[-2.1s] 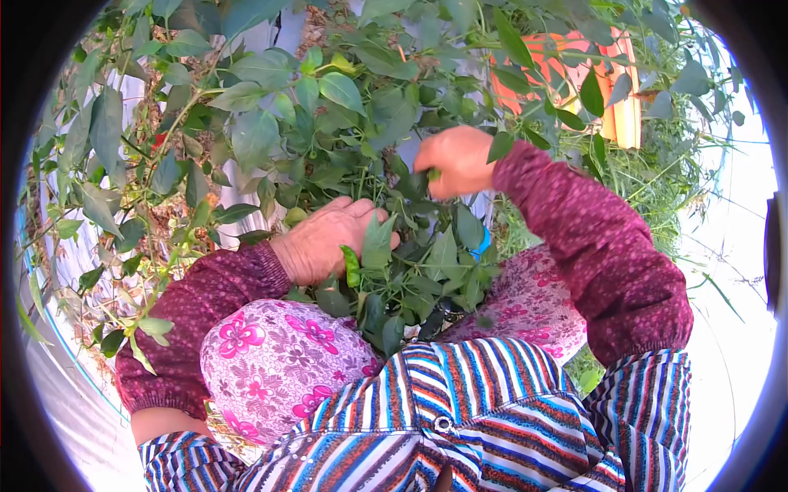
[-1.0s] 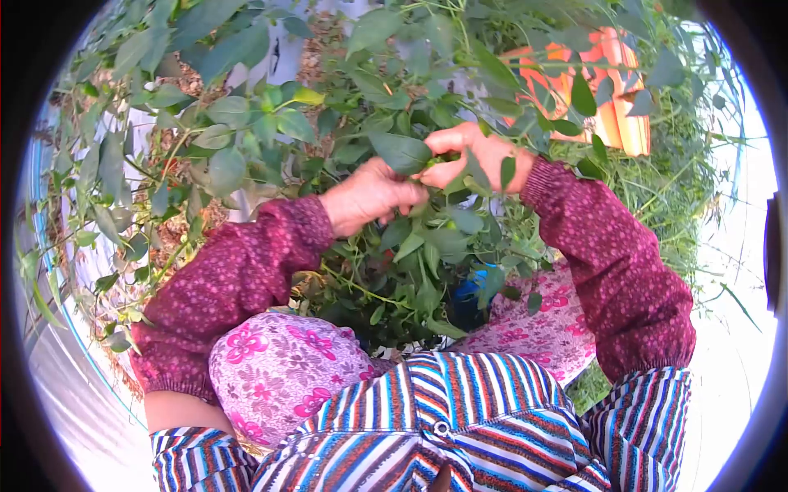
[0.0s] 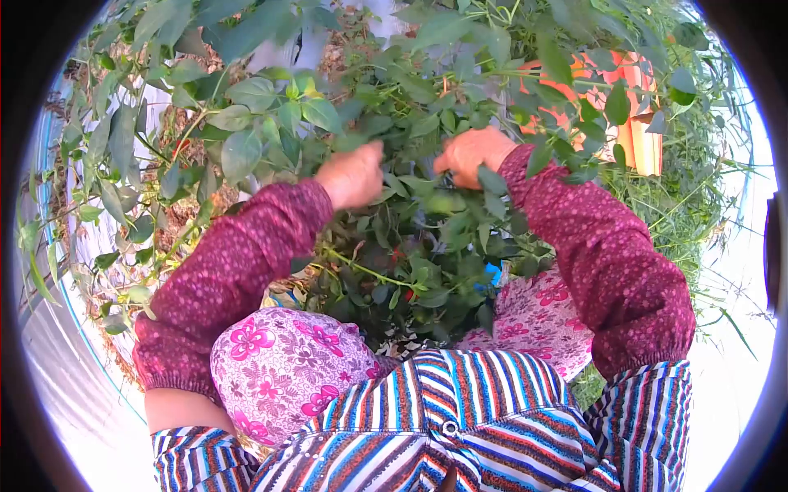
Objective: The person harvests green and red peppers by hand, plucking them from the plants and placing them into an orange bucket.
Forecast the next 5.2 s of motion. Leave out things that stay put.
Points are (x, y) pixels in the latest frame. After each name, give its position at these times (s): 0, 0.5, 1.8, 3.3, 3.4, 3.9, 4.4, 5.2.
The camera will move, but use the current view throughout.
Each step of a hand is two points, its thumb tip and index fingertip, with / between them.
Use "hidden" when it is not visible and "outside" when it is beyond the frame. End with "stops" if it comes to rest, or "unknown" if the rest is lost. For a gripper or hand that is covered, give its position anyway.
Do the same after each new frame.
handful of green peppers: hidden hidden hidden (544, 77) (558, 113) (438, 84) hidden hidden
left hand: (370, 171)/(374, 144) (371, 215)/(381, 207) (389, 185)/(419, 139) (366, 63)/(361, 61) (348, 46)/(345, 52) (318, 62)/(323, 72) (338, 72)/(339, 73) (356, 93)/(361, 78)
right hand: (462, 176)/(439, 168) (471, 168)/(447, 161) (448, 107)/(433, 65) (524, 14)/(463, 24) (531, 71)/(476, 98) (446, 99)/(443, 78) (384, 95)/(371, 84) (358, 117)/(353, 101)

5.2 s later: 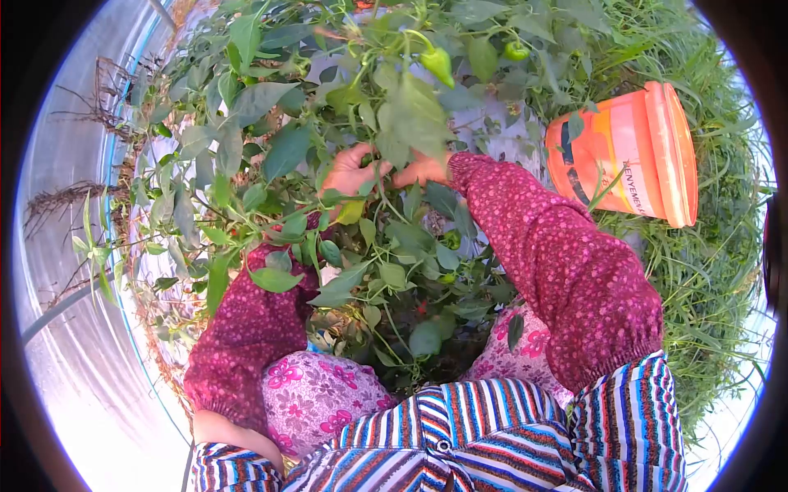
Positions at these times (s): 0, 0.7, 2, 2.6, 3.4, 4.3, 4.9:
left hand: (386, 166)/(391, 152) (398, 176)/(408, 170) (352, 159)/(350, 157) (344, 168)/(346, 158) (367, 168)/(360, 181) (353, 166)/(360, 166) (365, 176)/(367, 170)
right hand: (391, 183)/(389, 168) (388, 191)/(389, 177) (708, 127)/(705, 125) (361, 168)/(357, 149) (376, 166)/(374, 152) (442, 251)/(416, 232) (453, 259)/(450, 236)

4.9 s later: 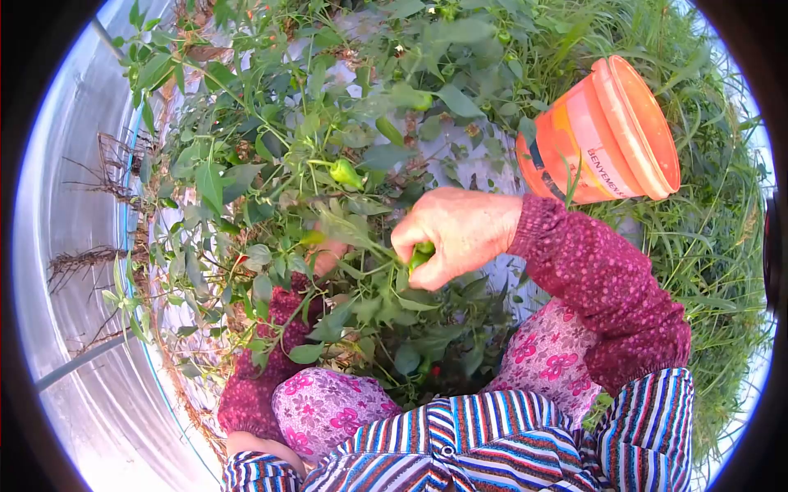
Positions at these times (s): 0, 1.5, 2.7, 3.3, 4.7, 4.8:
handful of green and red peppers: (421, 256) (571, 114) hidden (348, 233) (345, 246) (343, 248)
left hand: (354, 222)/(355, 216) (401, 244)/(405, 229) (319, 276)/(339, 254) (245, 365)/(254, 356) (188, 334)/(188, 325) (188, 325)/(177, 310)
right hand: (423, 278)/(419, 260) (550, 65)/(527, 30) (331, 253)/(341, 251) (334, 207)/(328, 212) (325, 225)/(325, 230) (321, 228)/(323, 232)

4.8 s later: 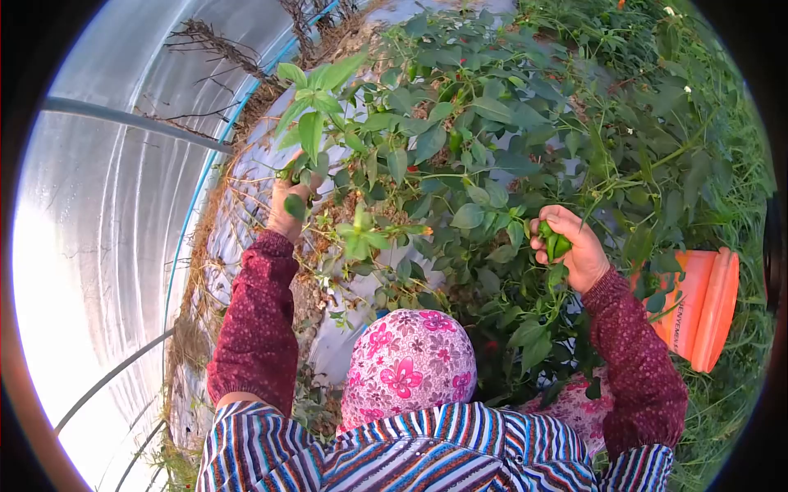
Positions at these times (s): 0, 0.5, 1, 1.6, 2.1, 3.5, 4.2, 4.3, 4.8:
handful of green peppers with one red: (289, 171) (275, 200) (331, 264) (379, 212) (427, 164) (336, 320) (364, 208) (358, 204) (343, 152)
left hand: (316, 179)/(311, 158) (280, 164)/(290, 188) (345, 264)/(348, 257) (453, 147)/(430, 141) (455, 128)/(455, 125) (360, 347)/(357, 335) (344, 220)/(346, 197) (347, 217)/(347, 193) (369, 178)/(366, 164)
right hand: (554, 215)/(546, 217) (556, 213)/(547, 215) (557, 223)/(546, 216) (553, 228)/(546, 226) (536, 232)/(528, 229) (388, 260)/(392, 241) (392, 264)/(385, 251) (392, 265)/(386, 251) (396, 268)/(394, 257)

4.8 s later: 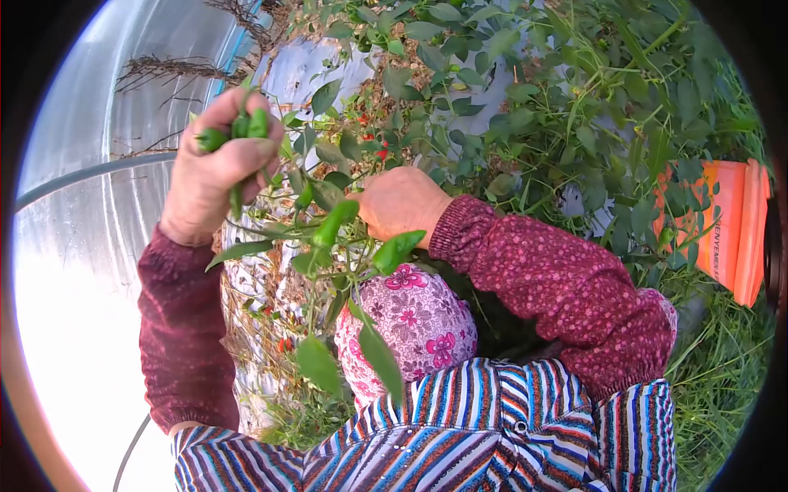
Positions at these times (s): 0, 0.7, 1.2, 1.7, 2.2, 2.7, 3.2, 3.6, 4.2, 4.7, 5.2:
handful of green and red peppers: hidden hidden hidden hidden hidden hidden (440, 145) (447, 126) (459, 91) (430, 140) (438, 143)
handful of green peppers with one red: (236, 132) (389, 262) (236, 230) (360, 62) (392, 160) (367, 184) (381, 212) (417, 236) (399, 218) (389, 208) (365, 189)
left hand: (271, 145)/(266, 133) (392, 292)/(367, 242) (313, 294)/(293, 229) (379, 82)/(375, 79) (377, 172)/(378, 156) (370, 196)/(368, 181) (395, 222)/(393, 209) (429, 240)/(428, 229) (415, 224)/(416, 215) (409, 216)/(404, 206) (386, 187)/(383, 185)
right hand: (371, 223)/(370, 212) (367, 231)/(373, 219) (373, 206)/(378, 208) (376, 246)/(350, 223) (374, 260)/(341, 231) (378, 267)/(340, 237) (426, 129)/(422, 128) (413, 139)/(412, 131) (437, 76)/(444, 93) (428, 151)/(427, 141) (423, 148)/(418, 142)

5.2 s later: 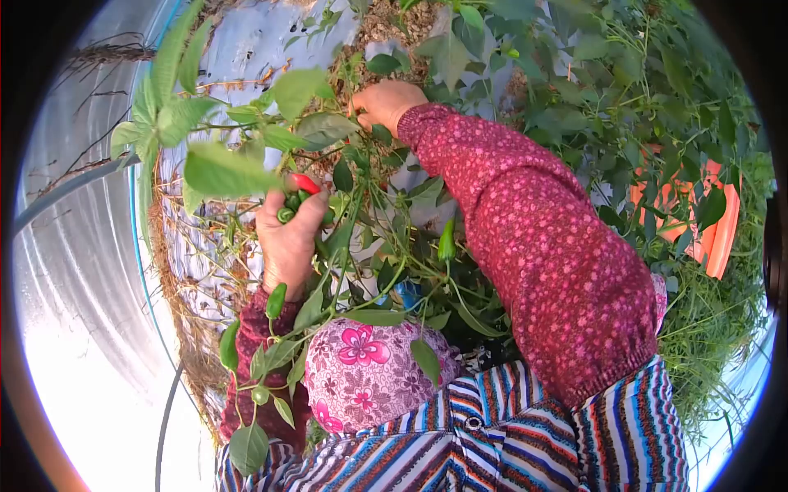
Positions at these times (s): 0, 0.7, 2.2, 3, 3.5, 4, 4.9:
handful of green and red peppers: (384, 117) (402, 130) hidden hidden hidden hidden hidden
handful of green peppers with one red: (295, 199) (296, 191) (272, 190) (284, 178) (289, 173) (309, 172) (310, 173)
left hand: (321, 193)/(318, 188) (323, 187)/(320, 180) (290, 185)/(290, 175) (287, 182)/(287, 167) (303, 186)/(307, 178) (322, 179)/(325, 173) (326, 178)/(321, 171)
right hand: (365, 121)/(359, 114) (388, 114)/(383, 125) (380, 244)/(370, 240) (752, 217)/(756, 209) (597, 200)/(587, 199) (364, 170)/(354, 166) (355, 189)/(343, 174)

